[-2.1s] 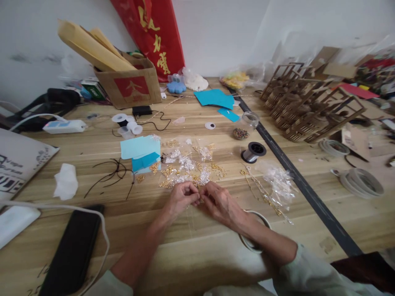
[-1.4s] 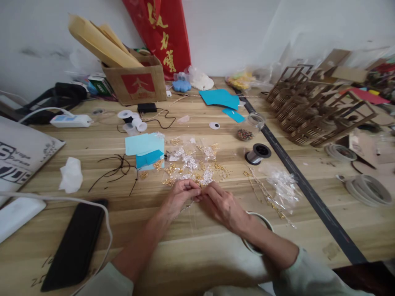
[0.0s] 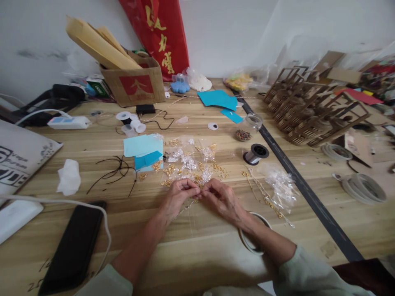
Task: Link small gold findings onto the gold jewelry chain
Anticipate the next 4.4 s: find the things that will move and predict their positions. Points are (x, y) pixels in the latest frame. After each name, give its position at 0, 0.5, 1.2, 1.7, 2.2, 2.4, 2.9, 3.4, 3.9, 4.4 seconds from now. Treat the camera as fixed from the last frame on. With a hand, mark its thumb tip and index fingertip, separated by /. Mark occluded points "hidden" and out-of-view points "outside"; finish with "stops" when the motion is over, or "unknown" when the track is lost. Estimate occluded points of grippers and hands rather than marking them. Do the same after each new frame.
gold jewelry chain with ring clasp: (194, 200) (194, 200) (193, 201) (193, 200) (195, 200) (196, 200) (204, 196) (204, 197) (202, 197) (200, 196)
left hand: (202, 191)/(199, 192) (203, 192)/(200, 194) (202, 192)/(198, 193) (202, 191)/(199, 191) (202, 192)/(198, 192) (203, 194)/(200, 194) (204, 192)/(206, 198) (203, 191)/(205, 198) (204, 190)/(205, 196) (203, 189)/(202, 194)
right hand: (204, 192)/(203, 196) (205, 188)/(206, 193) (203, 196)/(201, 201) (205, 193)/(204, 196) (208, 185)/(206, 188) (207, 186)/(204, 188) (204, 190)/(204, 190) (205, 191)/(202, 192) (207, 190)/(204, 193) (210, 185)/(209, 188)

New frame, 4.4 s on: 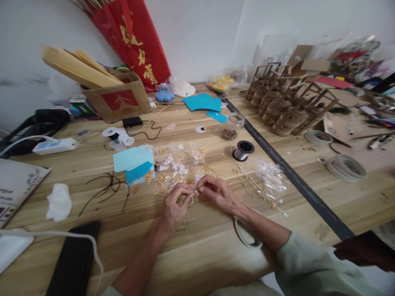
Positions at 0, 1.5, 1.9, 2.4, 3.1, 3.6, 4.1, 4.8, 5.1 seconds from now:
left hand: (194, 193)/(193, 198) (194, 193)/(196, 197) (193, 191)/(194, 196) (197, 196)/(196, 195) (195, 192)/(194, 192) (195, 193)/(193, 194) (193, 191)/(193, 188) (193, 191)/(188, 189) (193, 193)/(189, 187)
right hand: (199, 188)/(199, 191) (197, 188)/(200, 190) (197, 188)/(200, 191) (198, 189)/(201, 191) (197, 190)/(200, 191) (197, 194)/(201, 196) (197, 189)/(200, 191) (192, 198)/(194, 196) (192, 197)/(197, 196)

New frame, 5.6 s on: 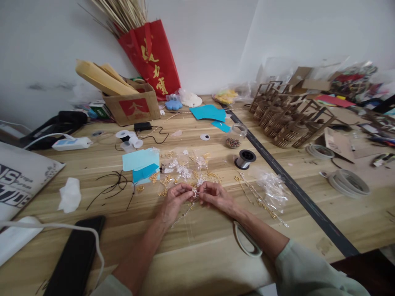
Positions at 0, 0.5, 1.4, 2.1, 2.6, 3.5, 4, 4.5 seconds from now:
gold jewelry chain with ring clasp: (189, 206) (189, 206) (190, 209) (200, 211) (188, 207) (192, 216) (190, 218) (187, 221)
left hand: (195, 194)/(192, 190) (192, 191)/(192, 187) (199, 198)/(202, 194) (203, 209)/(207, 211) (196, 199)/(195, 199) (192, 206)/(198, 211) (180, 220)/(179, 226) (170, 243)/(169, 250)
right hand: (197, 195)/(201, 196) (200, 189)/(202, 191) (202, 192)/(204, 194) (208, 207)/(209, 208) (213, 192)/(211, 194) (210, 212)/(208, 213) (212, 209)/(208, 209) (210, 206)/(207, 207)

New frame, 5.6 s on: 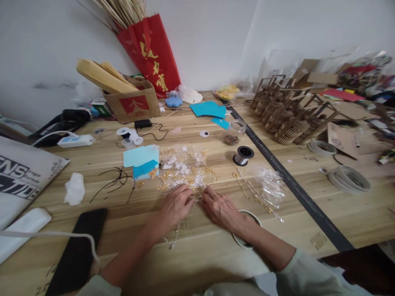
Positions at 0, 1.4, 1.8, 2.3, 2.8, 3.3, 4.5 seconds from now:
left hand: (194, 198)/(194, 200) (194, 192)/(195, 197) (193, 192)/(196, 194) (196, 197)/(202, 198) (197, 195)/(198, 197) (199, 202)/(201, 203) (200, 204)/(204, 205)
right hand: (204, 202)/(204, 203) (202, 201)/(202, 201) (204, 203)/(203, 204) (203, 205)/(204, 206) (203, 210)/(204, 212) (222, 203)/(224, 203) (211, 212)/(205, 211)

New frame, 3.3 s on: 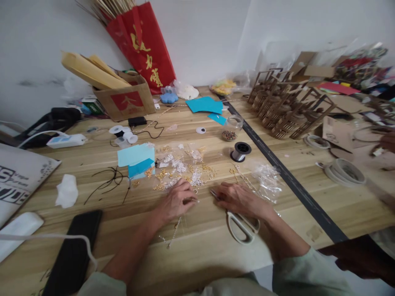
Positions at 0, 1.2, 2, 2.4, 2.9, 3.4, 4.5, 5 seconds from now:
left hand: (196, 200)/(198, 202) (197, 202)/(201, 203) (194, 198)/(198, 200) (194, 198)/(197, 199) (195, 198)/(199, 200) (196, 199)/(196, 203) (193, 193)/(196, 195) (192, 192)/(195, 194)
right hand: (219, 201)/(221, 200) (208, 210)/(203, 209) (208, 216)/(208, 217) (206, 217)/(204, 214) (221, 194)/(223, 199) (235, 182)/(236, 187) (231, 170)/(230, 172) (229, 175)/(229, 179)

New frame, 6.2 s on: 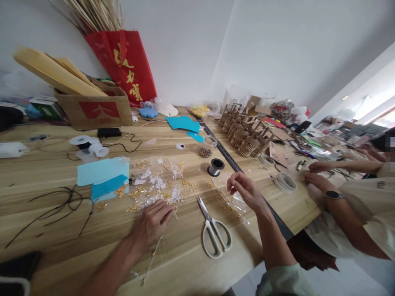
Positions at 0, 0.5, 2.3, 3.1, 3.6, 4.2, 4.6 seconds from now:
gold jewelry chain with ring clasp: (159, 241) (158, 242) (150, 263) stops
black spool of clear line: (215, 168) (215, 168) (202, 165) stops
left hand: (173, 210)/(176, 212) (173, 210)/(176, 213) (186, 253)/(189, 252) (183, 229)/(176, 226) (176, 224)/(176, 228) (175, 226)/(178, 232) (172, 219)/(177, 222)
right hand: (232, 180)/(231, 183) (209, 208)/(208, 212) (200, 167)/(199, 155) (186, 225)/(182, 225) (203, 216)/(203, 222) (193, 227)/(179, 214) (178, 220)/(173, 218)

